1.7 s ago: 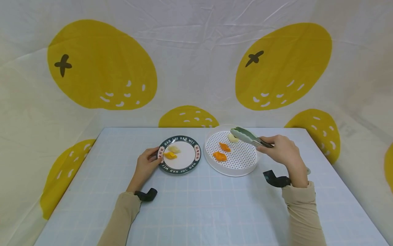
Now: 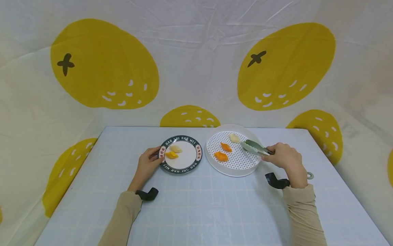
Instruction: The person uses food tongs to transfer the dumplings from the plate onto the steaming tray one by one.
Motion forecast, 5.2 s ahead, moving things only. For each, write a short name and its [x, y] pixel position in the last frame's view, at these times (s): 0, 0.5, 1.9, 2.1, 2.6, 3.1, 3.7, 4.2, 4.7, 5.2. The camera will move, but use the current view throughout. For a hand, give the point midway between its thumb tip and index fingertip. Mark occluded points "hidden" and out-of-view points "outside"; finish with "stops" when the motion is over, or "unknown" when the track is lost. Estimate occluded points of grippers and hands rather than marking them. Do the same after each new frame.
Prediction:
green-tipped food tongs: [265, 151] [266, 148] [205, 142] [198, 146] [193, 153] [193, 155] [193, 155] [194, 153] [198, 150] [214, 144]
cream-white dumpling: [176, 149] [176, 149] [176, 149] [176, 149] [176, 149] [175, 148] [175, 148] [176, 147] [181, 144] [194, 135]
right hand: [267, 155] [267, 150] [202, 145] [195, 148] [193, 158] [193, 160] [193, 159] [194, 156] [198, 153] [213, 148]

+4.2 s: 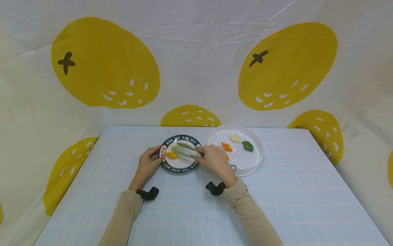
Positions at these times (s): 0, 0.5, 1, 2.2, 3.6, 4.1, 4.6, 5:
green-tipped food tongs: [195, 153] [199, 149] [215, 144] [257, 149] [263, 160] [263, 159] [256, 152] [236, 146]
cream-white dumpling: [177, 146] [182, 143] [195, 135] [234, 136] [244, 154] stops
right hand: [195, 156] [199, 153] [214, 148] [257, 150] [266, 165] [265, 163] [256, 154] [237, 148]

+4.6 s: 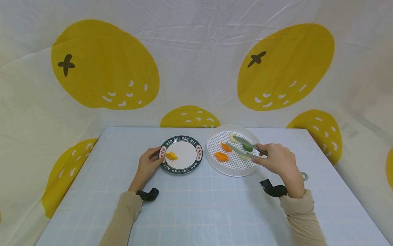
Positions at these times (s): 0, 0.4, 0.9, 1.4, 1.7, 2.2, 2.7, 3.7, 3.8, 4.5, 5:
green-tipped food tongs: [255, 152] [235, 146] [210, 146] [195, 156] [192, 160] [191, 160] [190, 160] [197, 157] [199, 155] [229, 151] [255, 153]
yellow dumpling: [172, 156] [172, 156] [172, 156] [172, 156] [172, 156] [172, 155] [171, 155] [176, 150] [178, 149] [203, 141] [227, 143]
right hand: [256, 154] [236, 149] [209, 149] [193, 159] [190, 163] [190, 164] [189, 164] [195, 160] [197, 158] [226, 153] [253, 155]

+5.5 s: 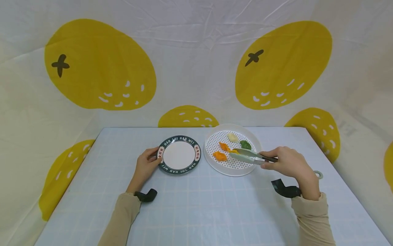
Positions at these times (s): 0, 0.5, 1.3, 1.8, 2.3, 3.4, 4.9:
green-tipped food tongs: [262, 159] [262, 162] [261, 161] [261, 159] [259, 155] [202, 162] [194, 178]
yellow dumpling: [234, 152] [234, 158] [234, 160] [236, 160] [237, 164] stops
right hand: [262, 161] [261, 165] [260, 163] [261, 163] [259, 157] [201, 168] [193, 183]

